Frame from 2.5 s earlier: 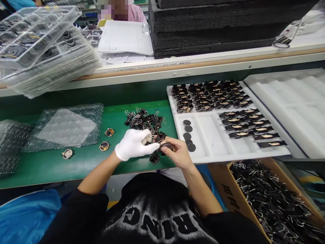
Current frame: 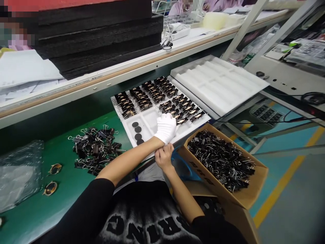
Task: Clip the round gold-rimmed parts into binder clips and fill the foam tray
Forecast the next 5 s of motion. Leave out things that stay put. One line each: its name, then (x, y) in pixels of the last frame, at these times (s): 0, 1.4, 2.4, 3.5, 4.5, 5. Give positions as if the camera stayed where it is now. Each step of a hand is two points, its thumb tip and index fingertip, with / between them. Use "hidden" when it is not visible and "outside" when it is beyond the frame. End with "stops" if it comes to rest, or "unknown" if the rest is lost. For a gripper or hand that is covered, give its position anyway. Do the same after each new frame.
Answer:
round gold-rimmed part: (55, 169) (63, 171) (86, 158) (125, 157) (115, 149) (113, 150)
black round pad: hidden (145, 147) (76, 160) (123, 157) (111, 150) (110, 151)
left hand: (179, 125)/(172, 123) (65, 175)/(60, 169) (90, 158)/(80, 157) (99, 143)/(103, 136) (92, 144)/(90, 161) (97, 147)/(96, 161)
right hand: (157, 150)/(155, 151) (143, 147)/(149, 143) (95, 162)/(72, 161) (123, 158)/(123, 155) (110, 150)/(113, 148) (108, 153)/(110, 150)

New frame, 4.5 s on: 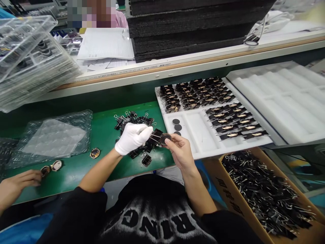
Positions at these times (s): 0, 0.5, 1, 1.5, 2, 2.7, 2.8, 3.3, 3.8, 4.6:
round gold-rimmed part: (166, 139) (164, 140) (182, 136) (163, 136) (161, 146) (169, 151) (170, 151) (200, 136) (216, 139) (237, 143)
black round pad: (166, 139) (164, 140) (183, 137) (163, 136) (161, 147) (170, 153) (171, 152) hidden hidden hidden
black binder clip: (157, 136) (157, 138) (177, 140) (162, 141) (167, 147) (175, 154) (176, 153) (207, 135) (223, 138) (244, 141)
black binder clip: hidden hidden hidden (155, 135) (152, 142) (162, 149) (163, 149) (192, 136) (208, 140) (229, 145)
left hand: (152, 127)/(144, 142) (152, 132)/(146, 144) (148, 113)/(144, 112) (155, 125)/(147, 135) (152, 141)/(142, 144) (159, 148)/(146, 149) (159, 148)/(150, 148) (200, 139)/(189, 144) (240, 141)/(232, 138) (167, 143)/(165, 135)
right hand: (165, 139)/(163, 137) (161, 141)/(160, 138) (180, 133)/(176, 136) (163, 136)/(158, 129) (161, 145)/(155, 141) (165, 154)/(167, 156) (166, 154)/(168, 156) (200, 151)/(209, 141) (194, 159)/(194, 153) (199, 161)/(201, 151)

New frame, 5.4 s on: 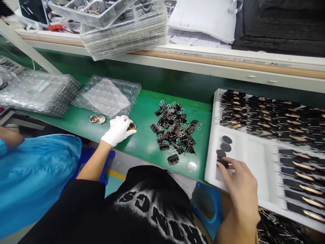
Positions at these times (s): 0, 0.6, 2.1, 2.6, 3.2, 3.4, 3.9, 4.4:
round gold-rimmed part: (132, 126) (166, 141) (182, 148) (185, 151) (190, 152) (193, 148) (190, 151) (197, 162)
black round pad: (222, 163) (177, 143) (191, 147) (193, 153) (198, 154) (194, 154) (191, 154) (197, 163)
left hand: (135, 131)/(130, 122) (169, 146)/(166, 137) (179, 149)/(180, 149) (181, 146)/(184, 149) (188, 147)/(191, 141) (189, 148)/(193, 142) (190, 158)/(195, 148) (171, 111)/(159, 114)
right hand: (220, 161)/(222, 160) (179, 152)/(179, 147) (195, 146)/(196, 143) (195, 152)/(198, 147) (201, 152)/(204, 149) (196, 153)/(201, 149) (194, 158)/(194, 153) (202, 163)/(199, 158)

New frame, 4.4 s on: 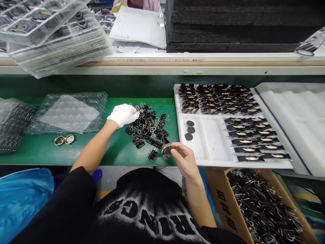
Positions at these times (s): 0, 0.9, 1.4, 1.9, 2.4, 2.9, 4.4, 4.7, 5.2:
round gold-rimmed part: (168, 150) (166, 146) (179, 136) (176, 139) (186, 144) (172, 144) (174, 145) (191, 147) (205, 127)
black round pad: (169, 151) (167, 148) (180, 137) (177, 140) (187, 144) (172, 145) (174, 148) hidden hidden
black binder clip: hidden (159, 143) (169, 140) (172, 141) (182, 147) (170, 149) (179, 148) (199, 148) (212, 129)
black binder clip: hidden hidden hidden hidden hidden (160, 128) (168, 143) (185, 144) (195, 134)
left hand: (139, 113)/(129, 119) (163, 137)/(148, 140) (166, 147)/(161, 151) (165, 149)/(161, 153) (152, 127)/(144, 131) (158, 122)/(148, 133) (167, 136)/(162, 145) (188, 144)/(177, 151) (213, 115)/(207, 111)
right hand: (171, 150)/(169, 147) (169, 145)/(167, 141) (182, 134)/(180, 133) (176, 139)/(176, 136) (191, 136)/(185, 140) (173, 140)/(167, 136) (177, 146)/(173, 146) (202, 148)/(204, 140) (205, 158)/(205, 150)

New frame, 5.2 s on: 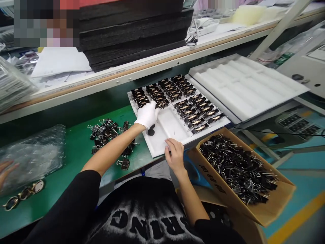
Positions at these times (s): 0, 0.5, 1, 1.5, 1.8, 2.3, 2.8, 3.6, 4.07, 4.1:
round gold-rimmed part: (155, 122) (164, 108) (165, 112) stops
gold-rimmed part with pale face: (39, 186) (39, 186) (39, 186) (39, 186) (39, 189) (84, 160) (84, 154) stops
round gold-rimmed part: (26, 193) (26, 193) (26, 193) (26, 193) (46, 181) (75, 163) (72, 159) stops
round gold-rimmed part: (12, 202) (12, 202) (12, 202) (4, 210) (26, 198) (55, 183) (77, 170) (111, 153) (122, 151) (122, 151)
black round pad: (151, 132) (151, 132) (151, 132) (151, 132) (151, 132) (152, 134) (154, 138) (121, 151) (128, 150) (128, 150)
black binder clip: (161, 121) (168, 107) stops
black binder clip: (148, 131) (155, 121) (161, 114) stops
left hand: (158, 110)/(155, 108) (165, 110)/(158, 111) (135, 124)/(133, 117) (20, 197)/outside (48, 192)/(41, 188) (92, 162)/(84, 157) (84, 169)/(71, 165) (121, 157)/(107, 141) (129, 154)/(122, 139) (129, 154)/(123, 139)
right hand: (167, 147)/(164, 140) (167, 147)/(163, 142) (168, 148)/(165, 143) (161, 137)/(159, 131) (147, 135)/(148, 127) (150, 137)/(149, 132) (151, 140)/(153, 134) (123, 154)/(122, 145) (130, 145)/(131, 145) (130, 145)/(131, 145)

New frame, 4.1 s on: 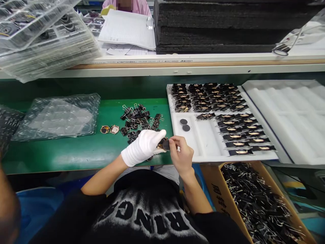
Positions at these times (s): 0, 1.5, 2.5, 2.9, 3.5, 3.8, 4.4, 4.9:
round gold-rimmed part: (162, 144) (169, 149) (159, 147) (170, 137) (169, 132) (176, 135) (173, 140) (157, 144)
black round pad: (166, 144) (170, 148) (161, 148) (171, 137) (169, 133) (177, 135) (174, 141) (158, 145)
black binder clip: hidden hidden (154, 139) (157, 137) (162, 136) (171, 140) (169, 146) hidden
left hand: (167, 149)/(166, 132) (134, 123)/(131, 121) (152, 143)/(144, 142) (149, 136)/(139, 143) (154, 138)/(152, 145) (139, 129)/(141, 130) (131, 122)/(126, 124) (149, 139)/(142, 146)
right hand: (170, 140)/(168, 140) (170, 150)/(169, 146) (159, 150)/(157, 146) (170, 138)/(170, 135) (169, 135)/(168, 134) (178, 135)/(175, 133) (175, 139)/(172, 136) (157, 144)/(156, 140)

